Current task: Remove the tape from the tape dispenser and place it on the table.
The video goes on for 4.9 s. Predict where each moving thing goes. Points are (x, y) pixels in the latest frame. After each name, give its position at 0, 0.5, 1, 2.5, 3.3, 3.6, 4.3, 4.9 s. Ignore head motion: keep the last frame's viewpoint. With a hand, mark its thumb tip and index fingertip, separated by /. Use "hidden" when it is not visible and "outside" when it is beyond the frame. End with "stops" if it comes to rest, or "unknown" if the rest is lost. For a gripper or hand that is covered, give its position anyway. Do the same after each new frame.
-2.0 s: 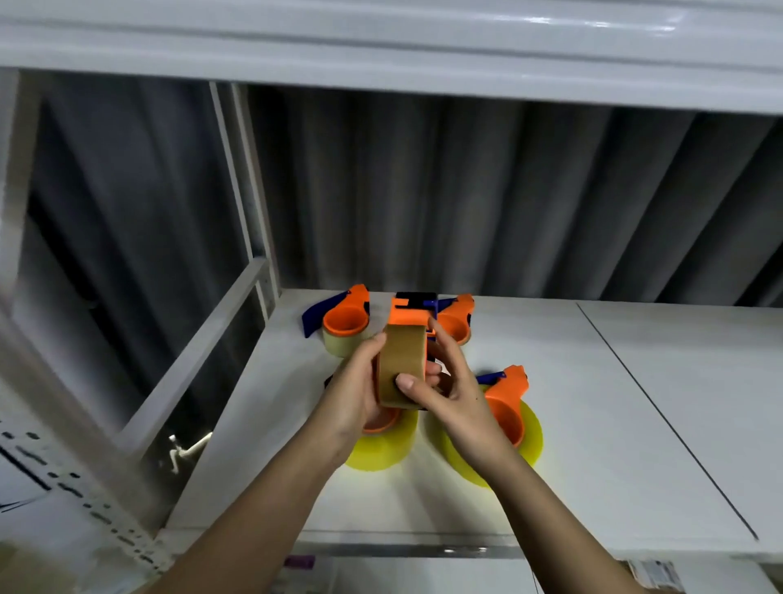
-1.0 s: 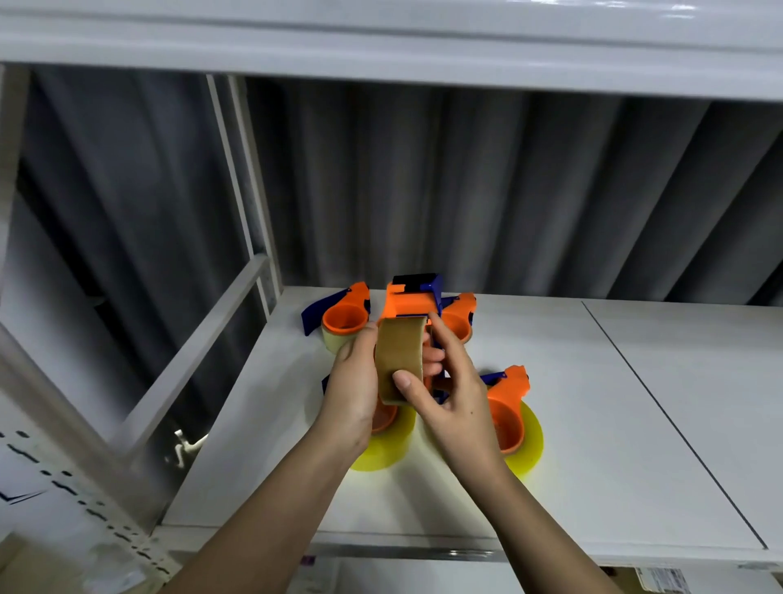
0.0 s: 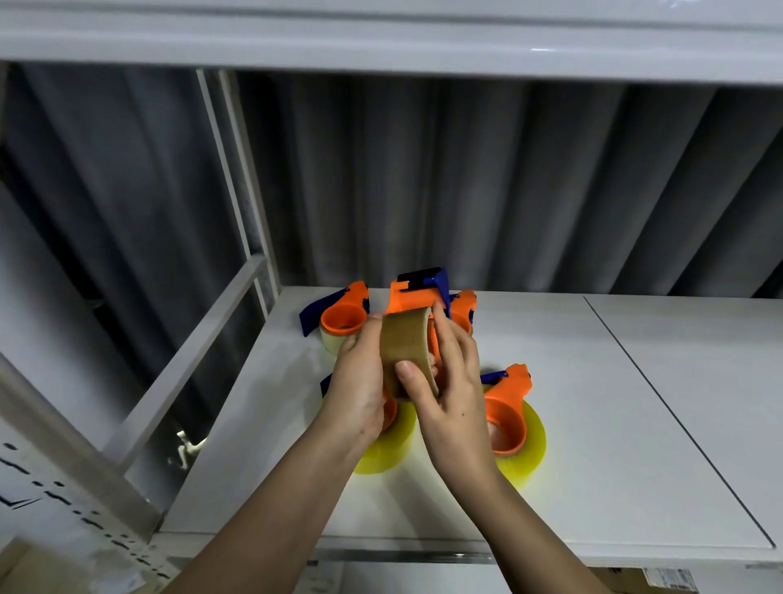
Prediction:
brown tape roll: (407, 352) (418, 347) (413, 344) (416, 333) (425, 326) (415, 322) (422, 323) (421, 326)
orange and blue tape dispenser: (416, 298) (417, 294) (414, 285) (408, 282) (425, 264) (387, 285) (389, 292) (387, 306)
left hand: (384, 301)/(400, 315) (388, 303)/(407, 307) (379, 298)/(405, 302) (395, 291)/(424, 297) (392, 287)/(417, 313) (362, 284)/(388, 299) (382, 297)/(392, 292) (378, 303)/(391, 301)
right hand: (401, 359)/(433, 298) (420, 347)/(438, 299) (410, 324)/(447, 281) (406, 332)/(426, 278) (400, 330)/(429, 272) (389, 359)/(422, 259) (409, 334)/(429, 268) (407, 329)/(427, 275)

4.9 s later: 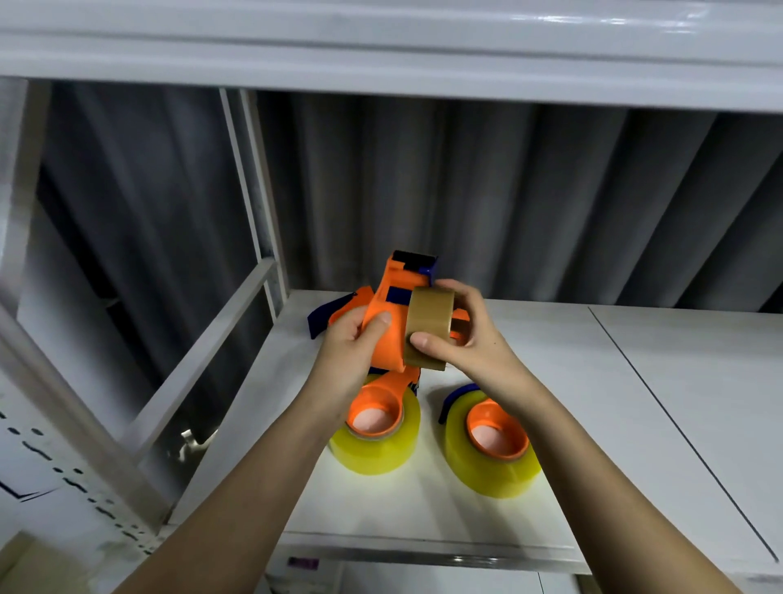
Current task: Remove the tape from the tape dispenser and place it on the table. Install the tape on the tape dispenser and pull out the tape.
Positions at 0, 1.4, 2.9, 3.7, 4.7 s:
brown tape roll: (428, 328) (351, 371) (540, 342) (720, 354) outside
orange and blue tape dispenser: (394, 310) (295, 404) (289, 377) (289, 377) hidden
left hand: (387, 306)/(399, 304) (278, 389)/(293, 397) (494, 338)/(485, 309) (642, 344)/(625, 324) outside
right hand: (415, 331)/(434, 280) (339, 348)/(351, 341) (521, 354)/(548, 308) (704, 363)/(718, 322) outside

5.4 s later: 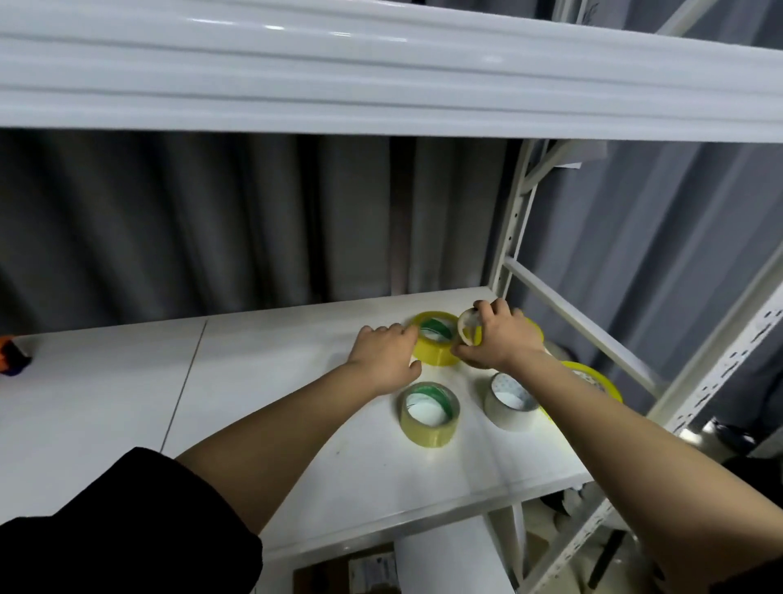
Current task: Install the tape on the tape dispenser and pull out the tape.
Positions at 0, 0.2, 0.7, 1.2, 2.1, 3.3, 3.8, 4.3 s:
brown tape roll: (471, 331) (512, 331) (565, 326) (568, 320) (584, 269) (552, 393) (575, 394) (566, 392)
large yellow tape roll: (589, 385) (589, 385) (589, 385) (579, 394) (521, 305) (503, 333) (517, 335) (516, 335)
left hand: (419, 355)/(411, 332) (478, 355)/(469, 333) (597, 414)/(579, 383) (593, 413)/(587, 391) (548, 318)/(539, 299) (523, 313)/(520, 317) (533, 311)/(532, 323) (530, 315)/(537, 326)
right hand: (450, 345)/(476, 304) (495, 345)/(519, 305) (560, 344)/(574, 304) (563, 334)/(575, 296) (577, 260)/(596, 242) (545, 408)/(552, 360) (554, 364)/(559, 345) (556, 375)/(566, 349)

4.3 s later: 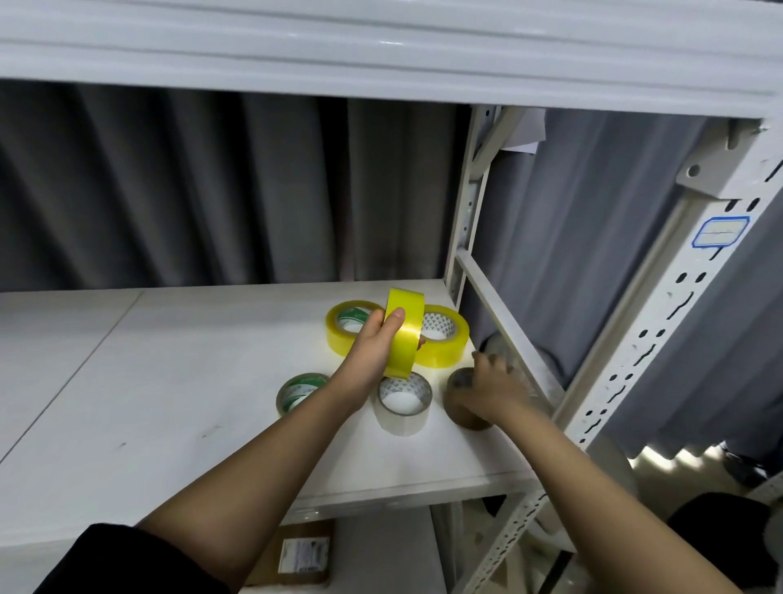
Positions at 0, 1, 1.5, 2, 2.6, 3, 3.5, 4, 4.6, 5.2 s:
large yellow tape roll: (403, 332) (220, 341) (82, 347) outside outside outside outside outside outside outside
left hand: (402, 311)/(411, 324) (178, 344)/(174, 334) (41, 358)/(36, 346) outside outside outside outside outside outside outside
right hand: (446, 380)/(472, 353) (216, 307)/(219, 320) (84, 320)/(90, 335) outside outside outside outside outside outside outside

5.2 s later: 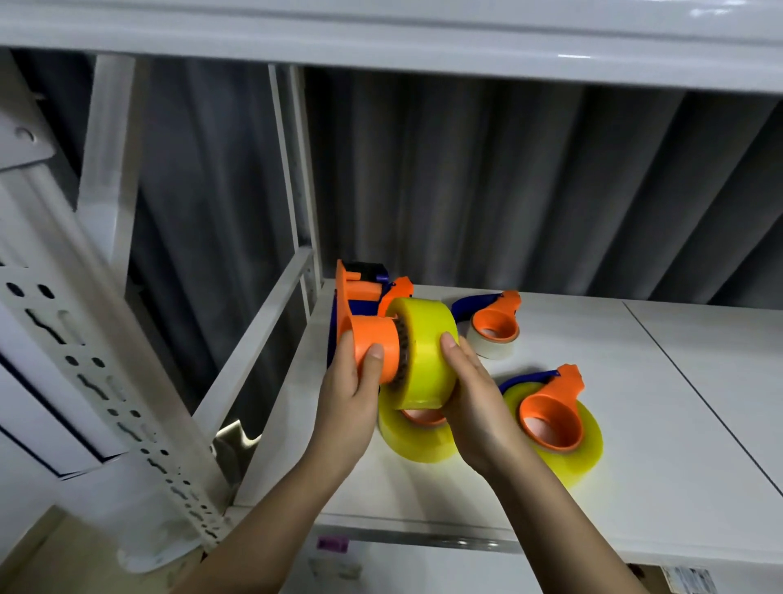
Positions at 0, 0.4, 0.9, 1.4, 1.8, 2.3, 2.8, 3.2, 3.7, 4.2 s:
orange and blue tape dispenser: (362, 325) (387, 312) (393, 327) (403, 313) (402, 311) (418, 294) (424, 313) (423, 317) (422, 321) (424, 330)
large yellow tape roll: (422, 353) (428, 350) (428, 369) (433, 367) (433, 370) (418, 365) (425, 382) (422, 393) (420, 396) (413, 401)
left hand: (380, 343)/(373, 314) (401, 342)/(402, 313) (396, 333)/(413, 331) (403, 327)/(447, 337) (394, 325)/(429, 329) (402, 333)/(440, 336) (433, 346)/(449, 354) (437, 377)/(439, 379) (436, 382)/(434, 385) (433, 367)/(434, 389)
right hand: (437, 332)/(425, 324) (437, 337)/(429, 320) (430, 364)/(426, 323) (429, 372)/(445, 320) (430, 372)/(440, 317) (412, 368)/(441, 300) (445, 354)/(444, 313) (431, 345)/(439, 336) (442, 334)/(443, 334) (443, 323)/(456, 325)

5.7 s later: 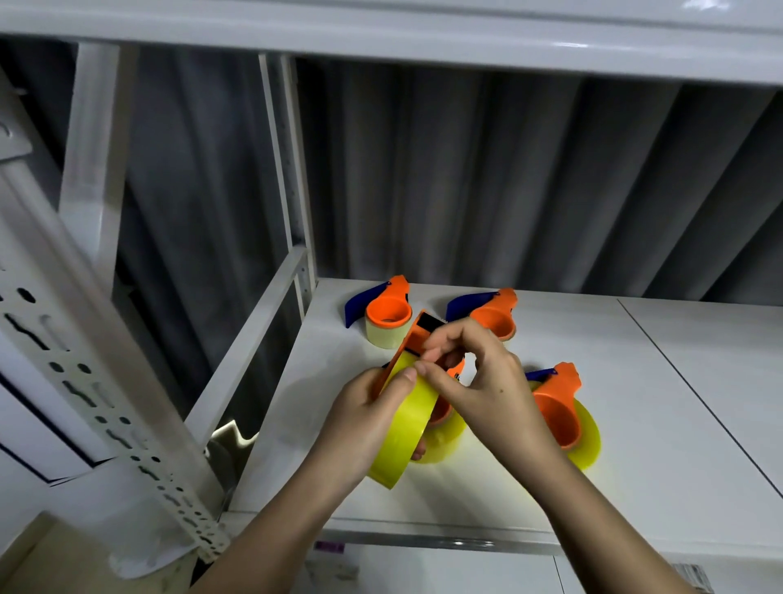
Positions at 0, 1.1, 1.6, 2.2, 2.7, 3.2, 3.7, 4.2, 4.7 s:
orange and blue tape dispenser: (422, 342) (432, 353) (442, 364) (437, 350) (437, 359) (435, 374) (435, 381) (427, 390) (384, 380)
large yellow tape roll: (403, 416) (400, 421) (394, 434) (402, 428) (407, 438) (401, 456) (396, 458) (391, 462) (346, 449)
left hand: (414, 366)/(425, 388) (422, 377)/(422, 395) (415, 386)/(426, 398) (411, 382)/(424, 389) (428, 400)/(436, 386) (417, 415)/(427, 418) (418, 419)/(428, 423) (419, 411)/(428, 422) (369, 406)/(381, 418)
right hand: (417, 363)/(425, 349) (453, 313)/(464, 320) (451, 313)/(455, 319) (468, 304)/(475, 316) (462, 308)/(471, 319) (463, 303)/(470, 315) (471, 299)/(476, 310) (462, 298)/(469, 309) (430, 301)/(425, 295)

